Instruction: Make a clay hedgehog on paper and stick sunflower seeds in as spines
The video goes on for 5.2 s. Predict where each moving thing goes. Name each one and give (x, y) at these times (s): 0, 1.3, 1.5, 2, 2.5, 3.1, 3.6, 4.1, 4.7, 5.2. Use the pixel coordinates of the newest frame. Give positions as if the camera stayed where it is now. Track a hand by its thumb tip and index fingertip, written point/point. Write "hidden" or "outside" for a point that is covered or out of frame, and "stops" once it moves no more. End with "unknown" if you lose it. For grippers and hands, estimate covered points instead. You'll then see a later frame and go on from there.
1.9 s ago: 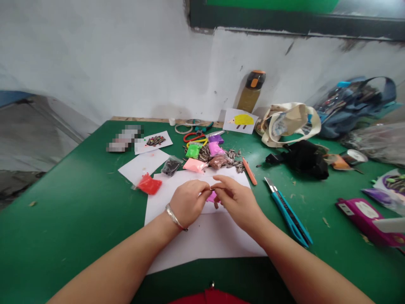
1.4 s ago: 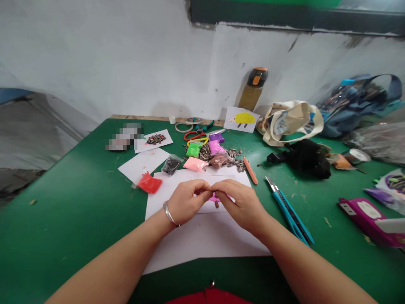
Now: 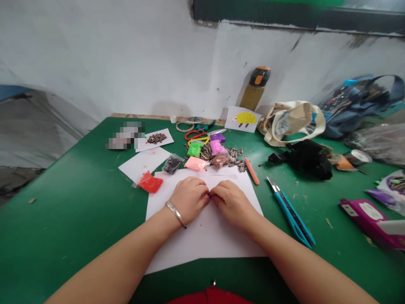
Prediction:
right hand: (215, 194)/(209, 197) (220, 191)/(218, 199) (219, 191)/(219, 201) (218, 192)/(217, 200) (216, 192)/(216, 198) (220, 195)/(219, 203) (218, 194)/(216, 199) (219, 194)/(218, 202) (246, 167)/(238, 167) (243, 170)/(237, 171)

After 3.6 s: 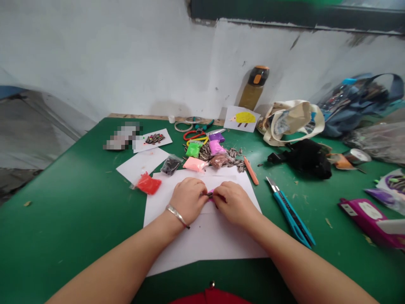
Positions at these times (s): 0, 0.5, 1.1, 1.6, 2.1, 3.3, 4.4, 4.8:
striped sunflower seed: hidden hidden hidden (237, 169) (223, 184) (213, 190) stops
right hand: (217, 195)/(215, 200) (218, 195)/(217, 203) (245, 168)/(237, 167) (242, 170)/(236, 171) (230, 181)/(222, 179) (219, 187)/(211, 188) (218, 188)/(212, 191) (219, 189)/(214, 194)

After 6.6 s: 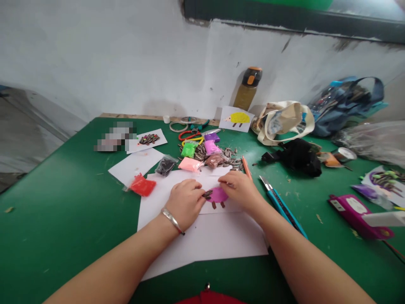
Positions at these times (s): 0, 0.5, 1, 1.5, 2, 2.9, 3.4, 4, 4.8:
striped sunflower seed: hidden (234, 169) (222, 186) (211, 193) stops
right hand: (224, 182)/(219, 184) (240, 171)/(238, 174) (228, 180)/(223, 184) (221, 192)/(215, 198) (217, 192)/(215, 201) (214, 192)/(214, 200) (216, 191)/(212, 194) (216, 190)/(214, 196) (220, 186)/(217, 189)

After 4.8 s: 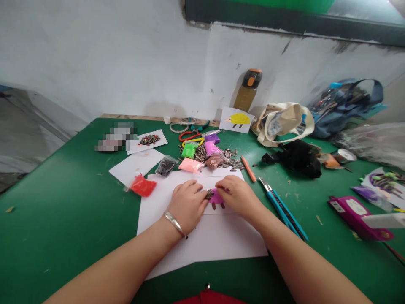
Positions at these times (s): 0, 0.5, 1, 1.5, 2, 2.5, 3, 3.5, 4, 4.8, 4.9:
striped sunflower seed: hidden (231, 170) (213, 192) (212, 195) stops
right hand: (220, 186)/(217, 190) (235, 169)/(230, 173) (221, 193)/(217, 196) (220, 195)/(217, 201) (219, 195)/(216, 202) (216, 195)/(215, 201) (217, 195)/(211, 192) (219, 196)/(218, 205) (239, 172)/(231, 172) (239, 166)/(231, 166) (234, 172)/(226, 170)

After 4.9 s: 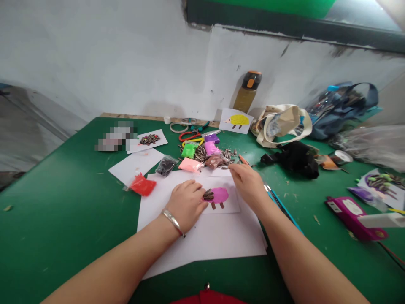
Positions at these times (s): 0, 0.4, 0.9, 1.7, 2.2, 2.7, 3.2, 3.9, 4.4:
striped sunflower seed: (225, 168) (217, 186) (215, 187) (211, 190) stops
striped sunflower seed: hidden hidden hidden hidden hidden hidden hidden (219, 171) (221, 188)
right hand: (233, 171)/(226, 170) (222, 187)/(217, 189) (221, 184)/(216, 187) (217, 186)/(215, 195) (216, 188)/(213, 195) (230, 170)/(224, 171) (227, 170)/(225, 172) (226, 171)/(215, 168) (224, 186)/(218, 184)

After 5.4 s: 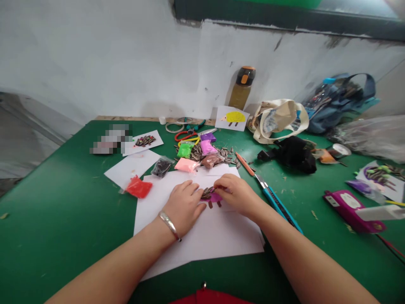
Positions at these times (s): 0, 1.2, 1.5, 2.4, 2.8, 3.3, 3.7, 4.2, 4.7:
left hand: (204, 204)/(205, 198) (204, 204)/(204, 198) (205, 204)/(207, 194) (205, 206)/(207, 192) (205, 205)/(207, 191) (205, 206)/(208, 190) (205, 205)/(208, 191) (205, 206)/(209, 190) (204, 203)/(205, 196)
right hand: (219, 189)/(215, 193) (215, 191)/(214, 195) (216, 190)/(213, 194) (217, 192)/(216, 196) (217, 191)/(216, 196) (218, 192)/(216, 196) (217, 192)/(216, 196) (224, 182)/(220, 183) (234, 163)/(230, 166)

